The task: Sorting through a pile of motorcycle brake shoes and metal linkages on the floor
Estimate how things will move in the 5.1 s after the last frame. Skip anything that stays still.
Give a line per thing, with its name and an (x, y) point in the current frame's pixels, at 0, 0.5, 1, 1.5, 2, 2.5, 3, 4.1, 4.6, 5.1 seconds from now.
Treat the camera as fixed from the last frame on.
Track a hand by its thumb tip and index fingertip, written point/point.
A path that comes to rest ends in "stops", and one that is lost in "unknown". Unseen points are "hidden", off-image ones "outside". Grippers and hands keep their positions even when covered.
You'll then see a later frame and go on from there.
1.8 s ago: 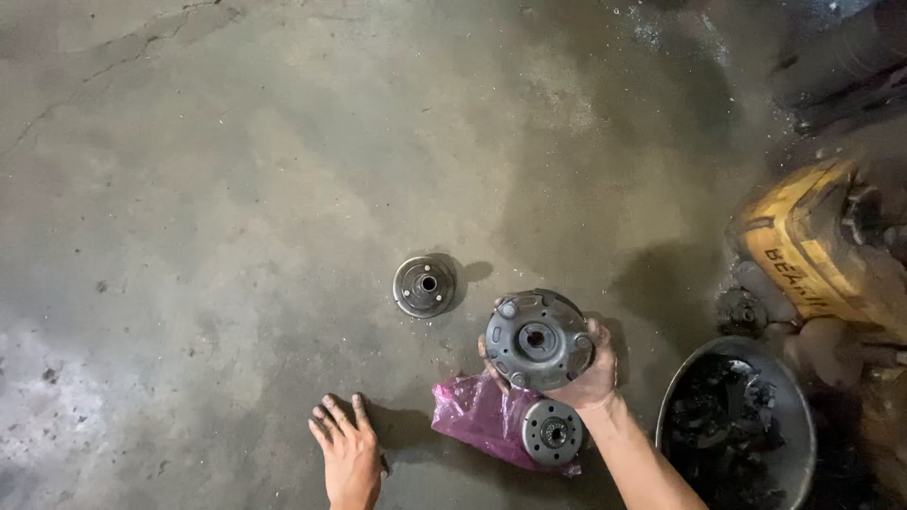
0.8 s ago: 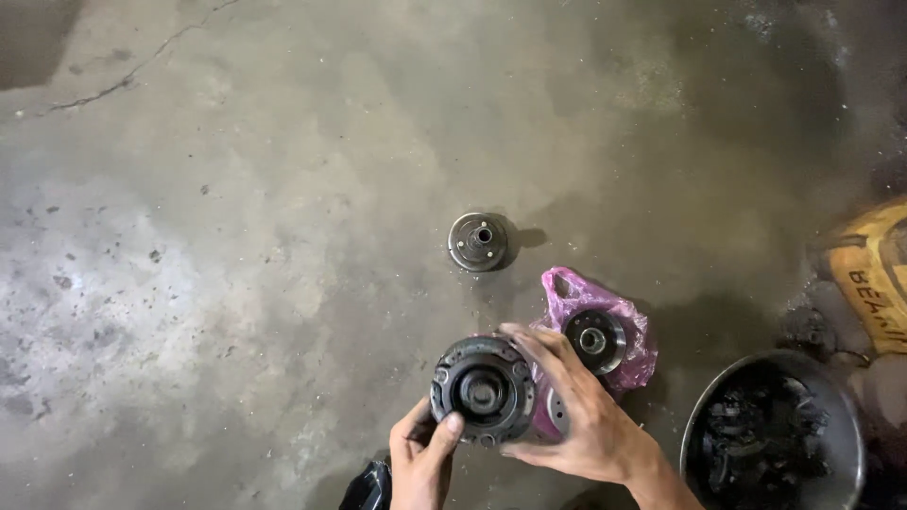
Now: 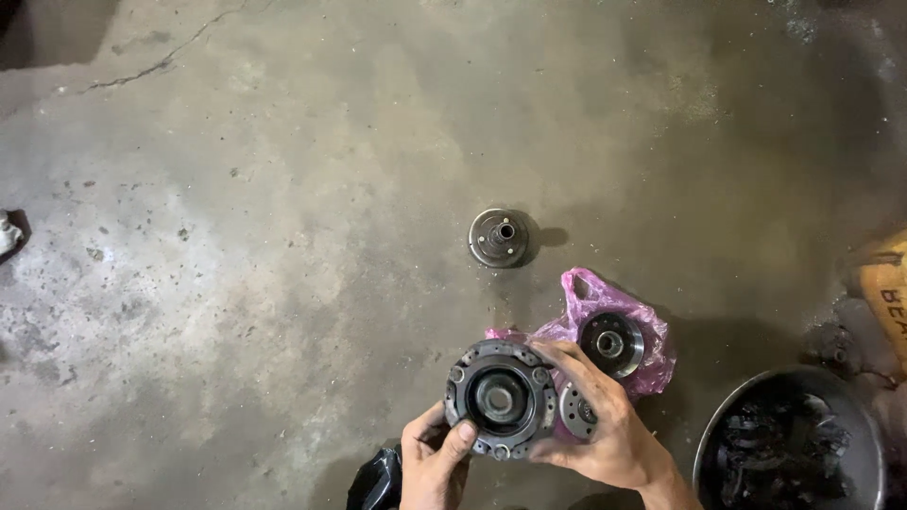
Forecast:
round centrifugal clutch shoe assembly: (500, 398) (475, 414) (419, 410) (426, 184) stops
dark clutch bell with shaft: (499, 237) (499, 237) (521, 296) (457, 307) (450, 192) stops
silver clutch drum with gear: hidden hidden hidden outside outside outside (415, 389) (459, 367) (451, 400) (440, 426)
dark round clutch plate assembly: hidden hidden hidden outside outside outside outside (364, 365) outside outside
left hand: (470, 430)/(474, 397) (452, 432)/(459, 414) (402, 405)/(409, 407) (341, 347)/(343, 345) (373, 388)/(375, 384) (401, 372)/(401, 363) (375, 411)/(377, 398) (419, 367)/(402, 288) (337, 498)/(382, 451) outside/(358, 462)
right hand: (522, 465)/(532, 349) (497, 439)/(500, 351) (510, 304)/(542, 276) (469, 305)/(486, 296) (478, 339)/(487, 305) (491, 360)/(494, 343) (453, 379)/(450, 366) (479, 365)/(485, 340) (488, 361)/(499, 349) (492, 382)/(497, 347)

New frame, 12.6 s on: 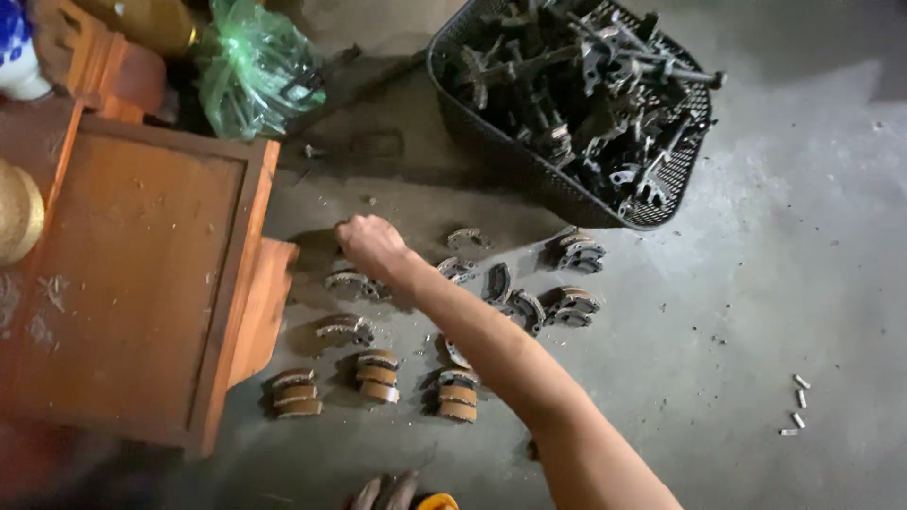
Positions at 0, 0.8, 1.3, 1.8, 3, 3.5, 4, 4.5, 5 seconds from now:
curved brake shoe: (468, 238) (458, 231) (451, 226) (421, 257) (466, 265) (454, 444) outside stops
curved brake shoe: (455, 268) (455, 268) (455, 268) (429, 281) (468, 282) (454, 472) outside stops
curved brake shoe: (497, 282) (497, 282) (497, 282) (497, 282) (497, 282) (497, 282) (497, 282) (493, 307) (474, 334)
curved brake shoe: (527, 309) (527, 309) (527, 309) (527, 309) (527, 309) (527, 309) (527, 309) (520, 332) (510, 361)
left hand: (441, 505)/(418, 477) outside/(417, 470) outside/(428, 470) outside/(430, 467) outside/(417, 480) (406, 468)/(394, 457) (389, 498)/(370, 484) (479, 410)/(455, 378) (498, 404)/(478, 372)
right hand: (349, 242)/(353, 246) (391, 216)/(376, 190) (458, 227)/(462, 222) (428, 264)/(413, 256) (466, 266)/(468, 260) (460, 428)/(461, 429) (464, 379)/(462, 382) (495, 328)/(493, 315) (499, 358)/(492, 339)

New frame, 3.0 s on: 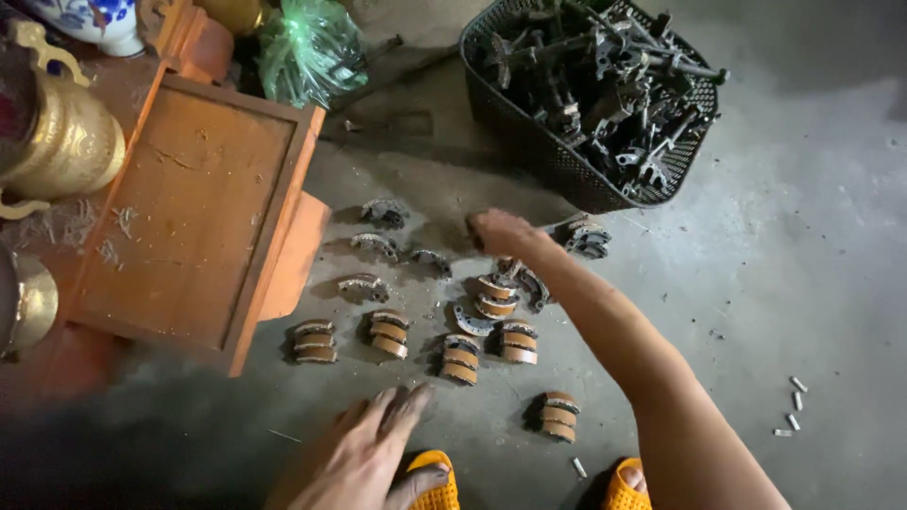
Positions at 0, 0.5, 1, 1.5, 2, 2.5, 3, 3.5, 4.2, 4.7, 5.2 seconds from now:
black mesh basket: (588, 99) (588, 99) (588, 99) (588, 99) (588, 99) (588, 99) (553, 116) (625, 132) (694, 245) (737, 248) (787, 264)
pile of metal linkages: (598, 88) (598, 88) (598, 88) (598, 88) (598, 88) (598, 88) (563, 115) (631, 130) (691, 249) (733, 252) (802, 279)
curved brake shoe: (479, 227) (460, 363) (418, 410) (418, 410) (418, 410) (418, 410) hidden hidden hidden hidden hidden
curved brake shoe: (480, 242) (459, 383) (417, 432) (417, 432) (417, 432) (417, 432) hidden hidden hidden hidden hidden
curved brake shoe: (507, 266) (507, 266) (507, 266) (502, 289) (482, 307) (456, 299) stops
curved brake shoe: (534, 288) (534, 288) (534, 288) (525, 308) (514, 332) (495, 327) stops
left hand: (450, 470)/(427, 387) (415, 414)/(404, 407) (396, 449)/(379, 437) (484, 366)/(464, 335) (501, 363)/(485, 334) (460, 388)/(448, 346) (523, 241)/(491, 222) (641, 248)/(599, 221) (596, 244)/(604, 212) (654, 246)/(679, 210) (715, 274)/(773, 232)
right hand: (479, 242)/(481, 237) (466, 378)/(466, 380) (472, 339)/(470, 341) (503, 299)/(502, 288) (505, 327)/(500, 310) (595, 247)/(606, 250) (618, 230)/(628, 196) (681, 261)/(700, 226) (805, 380)/(808, 368) (781, 330)/(780, 325) (888, 415)/(867, 400)

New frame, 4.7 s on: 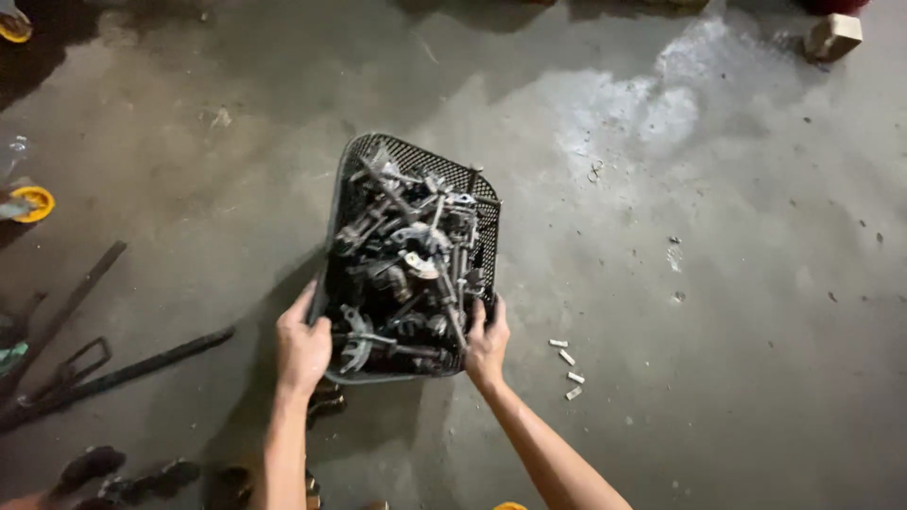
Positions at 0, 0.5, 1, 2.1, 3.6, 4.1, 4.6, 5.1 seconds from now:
black mesh basket: (408, 261) (434, 258) (449, 257) (555, 289) (429, 144) (217, 96) (131, 186) (135, 176)
pile of metal linkages: (407, 266) (444, 260) (523, 254) (513, 235) stops
left hand: (329, 325)/(327, 280) (373, 322)/(379, 264) (478, 333)/(485, 289) (505, 348)/(471, 319) (285, 361)/(291, 347) unknown
right hand: (478, 298)/(480, 290) (570, 309)/(564, 298) (558, 273)/(543, 281) (660, 322)/(659, 320) (533, 254)/(530, 238) (196, 190)/(190, 166) (164, 243)/(133, 229) (139, 249)/(125, 238)

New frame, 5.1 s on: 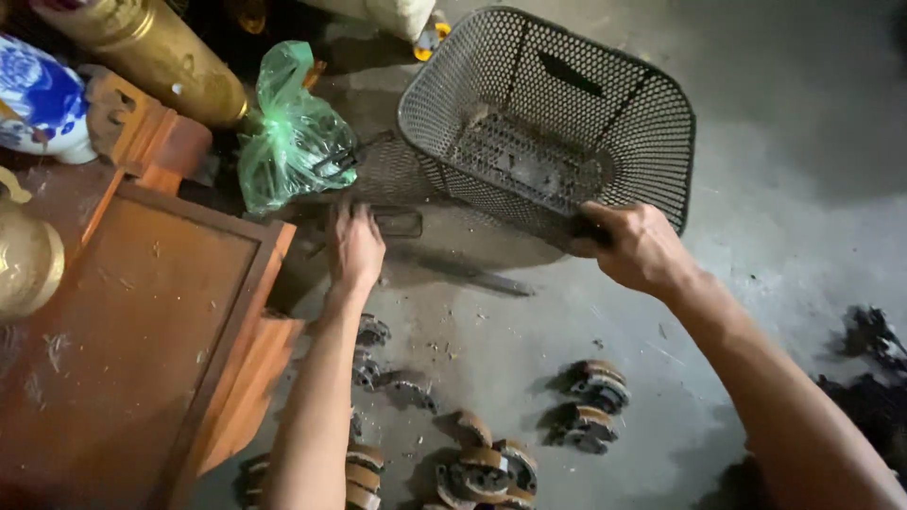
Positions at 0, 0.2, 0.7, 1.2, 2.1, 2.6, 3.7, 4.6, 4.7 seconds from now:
black mesh basket: (547, 130) (540, 141) (520, 146) (532, 125) (497, 140) stops
dark metal scissors: (351, 153) (351, 153) (351, 172) (338, 279) outside outside outside outside outside
left hand: (371, 218)/(369, 209) (375, 194)/(371, 175) (374, 193)/(368, 183) (359, 268)/(335, 253) outside outside outside outside outside
right hand: (587, 245)/(583, 226) (577, 257)/(572, 227) (567, 259)/(569, 240) (578, 247)/(588, 225) outside outside outside outside outside

